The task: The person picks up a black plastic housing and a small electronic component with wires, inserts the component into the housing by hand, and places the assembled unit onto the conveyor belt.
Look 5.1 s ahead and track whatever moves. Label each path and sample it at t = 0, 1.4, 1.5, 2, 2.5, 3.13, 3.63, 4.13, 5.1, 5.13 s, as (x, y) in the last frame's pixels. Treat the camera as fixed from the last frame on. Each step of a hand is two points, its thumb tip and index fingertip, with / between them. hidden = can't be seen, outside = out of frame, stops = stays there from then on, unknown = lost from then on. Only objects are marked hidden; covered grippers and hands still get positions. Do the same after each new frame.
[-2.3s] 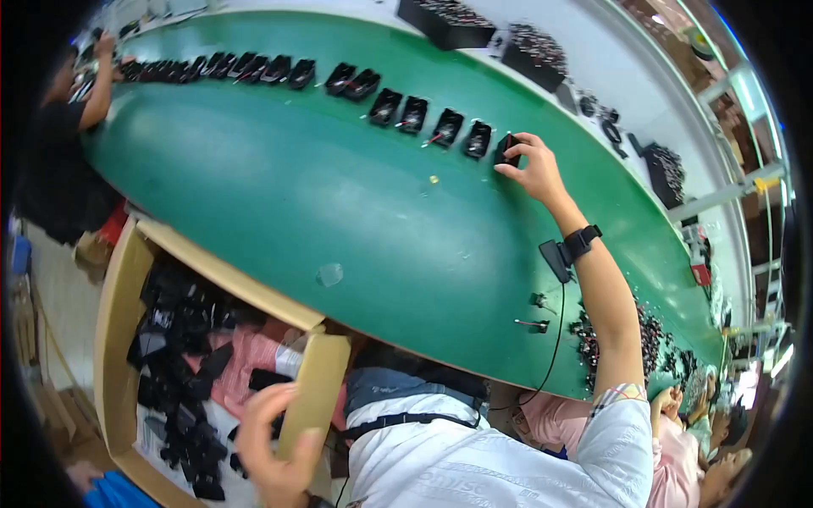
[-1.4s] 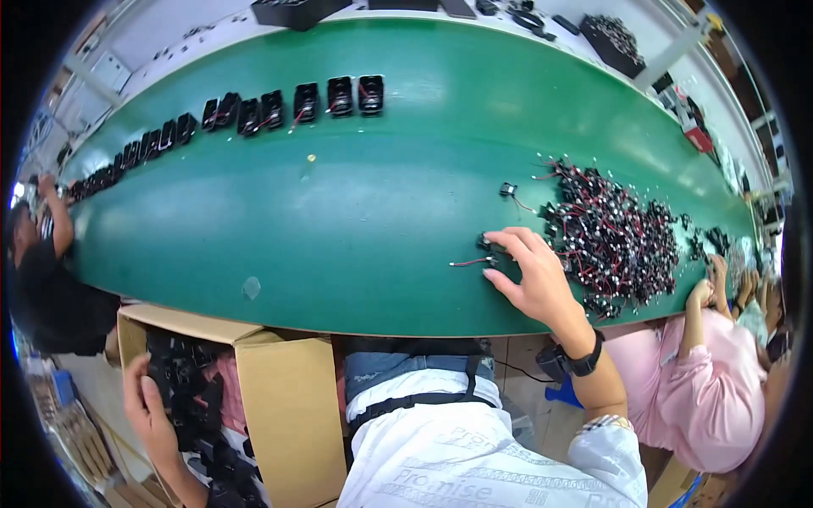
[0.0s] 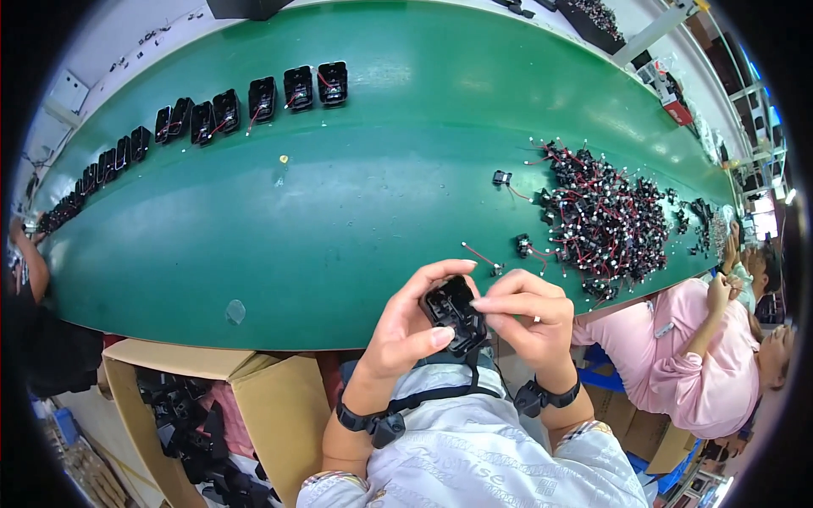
black plastic housing: (453, 315) (435, 314) (435, 313) (439, 315) (436, 312) (420, 334) (446, 321) (346, 82) (300, 94) (300, 94)
small wired electronic component: (476, 305) (460, 296) (459, 294) (446, 337) (435, 329) hidden hidden hidden hidden hidden
left hand: (450, 335)/(466, 262) (463, 305)/(460, 287) (463, 302)/(458, 282) (425, 294)/(450, 263) (410, 287)/(444, 278) (454, 368)/(451, 316) (433, 310)/(454, 285) (354, 292)/(339, 271) (215, 403)/(184, 385) (215, 394)/(185, 376)
right hand: (484, 320)/(476, 303) (466, 306)/(471, 290) (467, 302)/(472, 289) (451, 342)/(456, 331) (444, 334)/(451, 321) (436, 338)/(447, 347) (436, 315)/(438, 311) (361, 91)/(376, 98) (416, 127)/(428, 120) (434, 149)/(443, 139)

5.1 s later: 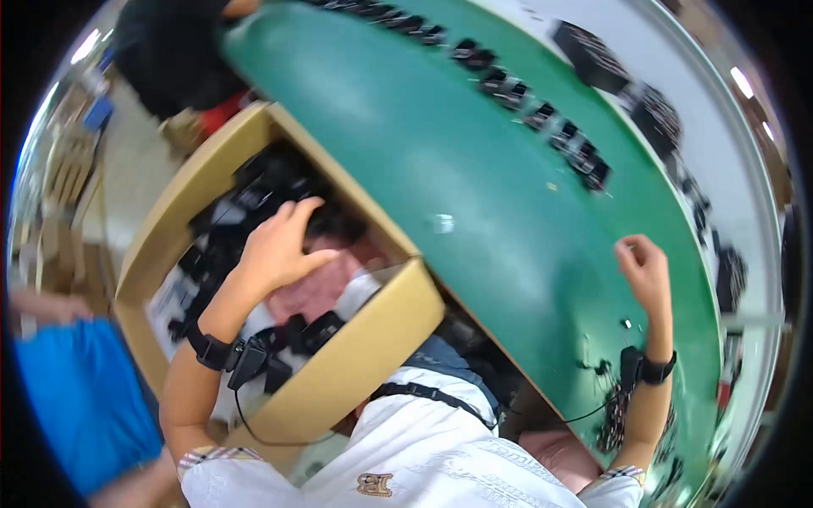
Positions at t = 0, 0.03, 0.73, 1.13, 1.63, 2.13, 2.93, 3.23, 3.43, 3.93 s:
black plastic housing: hidden hidden (592, 280) (592, 327) (615, 349) (600, 358) (595, 344) stops
small wired electronic component: hidden hidden (586, 367) (587, 342) (611, 359) (595, 379) (578, 354) stops
left hand: (323, 252)/(313, 212) (324, 246)/(315, 208) (544, 275)/(575, 252) (531, 356)/(585, 298) (576, 362)/(614, 329) (556, 380)/(596, 339) (556, 374)/(593, 330) (549, 383)/(589, 336) (546, 383)/(588, 332) (550, 389)/(586, 329)
right hand: (620, 246)/(624, 248) (619, 267)/(624, 266) (570, 365)/(578, 357) (573, 348)/(579, 343) (595, 361)/(601, 359) (574, 385)/(581, 389) (557, 365)/(572, 362) (556, 376)/(566, 367) (561, 376)/(570, 369) (553, 371)/(561, 367)

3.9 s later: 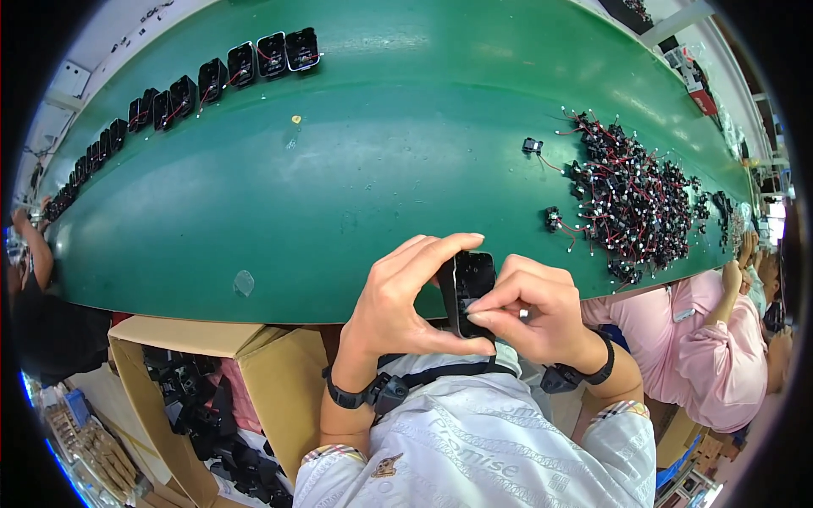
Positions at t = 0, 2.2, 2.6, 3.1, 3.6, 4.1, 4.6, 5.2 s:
black plastic housing: (469, 295) (358, 37) (331, 39) stops
black plastic housing: hidden hidden hidden hidden hidden hidden (231, 384) (299, 415)
small wired electronic component: (532, 146) (532, 146) (497, 191) (429, 273) (423, 305) (435, 302) (456, 256) (388, 364)
left hand: (489, 335)/(473, 237) (400, 233)/(383, 200) (322, 321)/(314, 303) (389, 299)/(379, 271) (422, 311)/(421, 286) (384, 333)/(365, 300) (240, 393)/(218, 388) (307, 422)/(277, 415)
right hand: (474, 315)/(477, 308) (367, 50)/(381, 46) (491, 147)/(489, 125) (468, 236)/(469, 227) (442, 305)/(437, 293) (447, 291)/(444, 290) (459, 244)/(462, 244) (401, 337)/(404, 329)

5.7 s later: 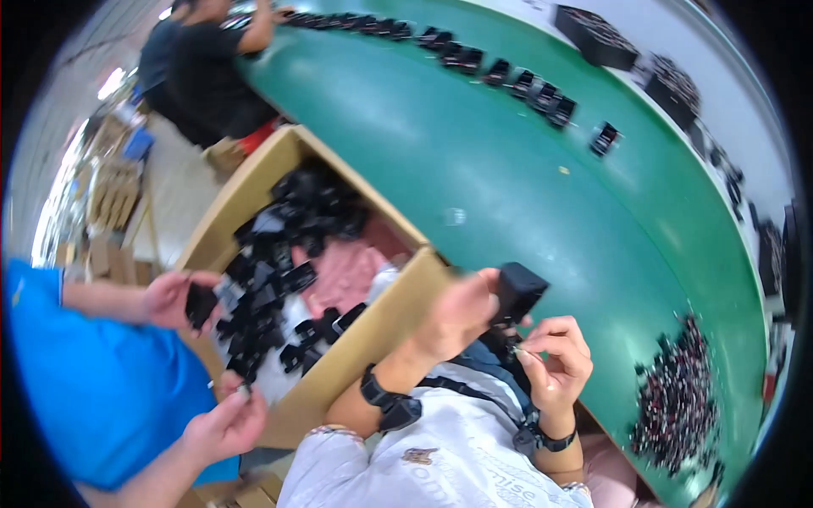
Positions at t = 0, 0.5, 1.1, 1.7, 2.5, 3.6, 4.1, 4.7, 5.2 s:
black plastic housing: (516, 293) (531, 311) (531, 312) (543, 317) (635, 163) (623, 144) stops
black plastic housing: hidden hidden hidden hidden hidden (340, 283) (509, 325) (565, 317) (548, 326)
small wired electronic component: (513, 345) (527, 329) (521, 330) (532, 325) hidden hidden hidden hidden hidden
left hand: (493, 305)/(520, 277) (502, 300)/(522, 264) (515, 315)/(528, 279) (516, 307)/(532, 281) (344, 302)/(343, 288) (350, 301)/(332, 263) (517, 345)/(521, 292) (566, 342)/(578, 289) (533, 351)/(558, 289)
right hand: (517, 352)/(526, 347) (521, 342)/(534, 332) (525, 342)/(531, 331) (520, 350)/(536, 326) (630, 171)/(636, 167) (674, 340)/(683, 320) (669, 314)/(668, 311) (665, 354)/(668, 341) (630, 334)/(640, 323)

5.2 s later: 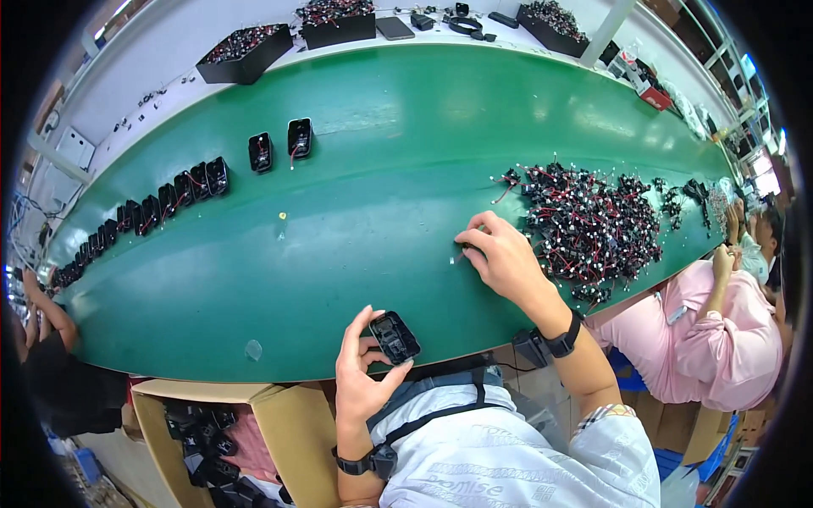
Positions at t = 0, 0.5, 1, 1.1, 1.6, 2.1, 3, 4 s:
black plastic housing: (394, 337) (398, 327) (399, 327) (397, 326) (390, 346) (373, 355) (381, 361) (258, 174)
small wired electronic component: (465, 245) (456, 250) (448, 274) (447, 276) (419, 351) (419, 367) (407, 367) hidden
left hand: (407, 363)/(368, 306) (414, 354)/(386, 299) (416, 353)/(387, 300) (417, 353)/(386, 299) (422, 373)/(395, 312) (344, 356)/(401, 319) (356, 331)/(412, 333) (282, 482)/(270, 471)
right hand: (469, 252)/(465, 236) (468, 254)/(467, 252) (458, 285)/(449, 266) (455, 285)/(449, 270) (428, 356)/(427, 348) (422, 368)/(425, 358) (418, 372)/(414, 360) (349, 167)/(332, 134)

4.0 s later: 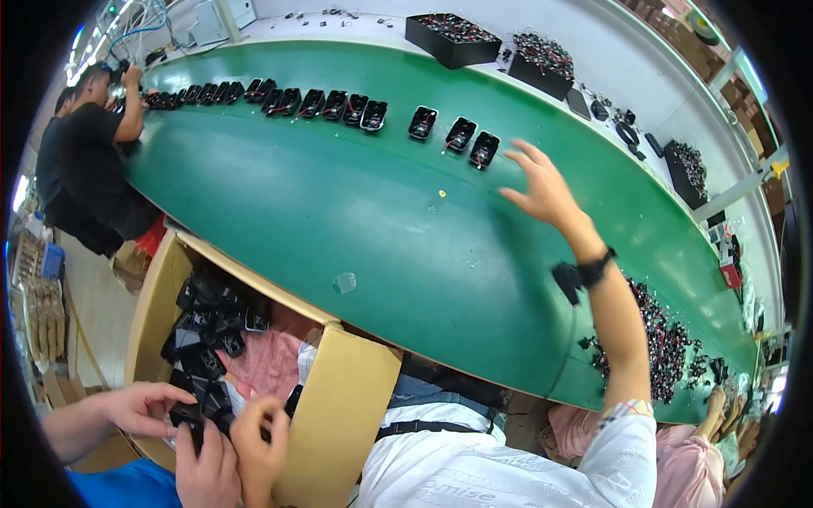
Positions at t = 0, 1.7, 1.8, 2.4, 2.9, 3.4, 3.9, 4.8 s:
black plastic housing: hidden (523, 328) (525, 328) (516, 360) (518, 348) (529, 353) (522, 356) (507, 364)
small wired electronic component: hidden (559, 329) (555, 330) (562, 336) (555, 340) (548, 347) (533, 361) (520, 357)
left hand: (279, 417)/(275, 401) (524, 348)/(529, 328) (528, 350)/(533, 328) (521, 380)/(530, 346) (525, 370)/(527, 311) (534, 372)/(538, 321) (530, 387)/(541, 328) (511, 393)/(523, 326)
right hand: (507, 192)/(509, 158) (567, 335)/(564, 325) (564, 337)/(561, 328) (566, 338)/(568, 338) (560, 340)/(563, 340) (553, 351)/(554, 348) (540, 366)/(544, 360) (524, 362)/(529, 357)

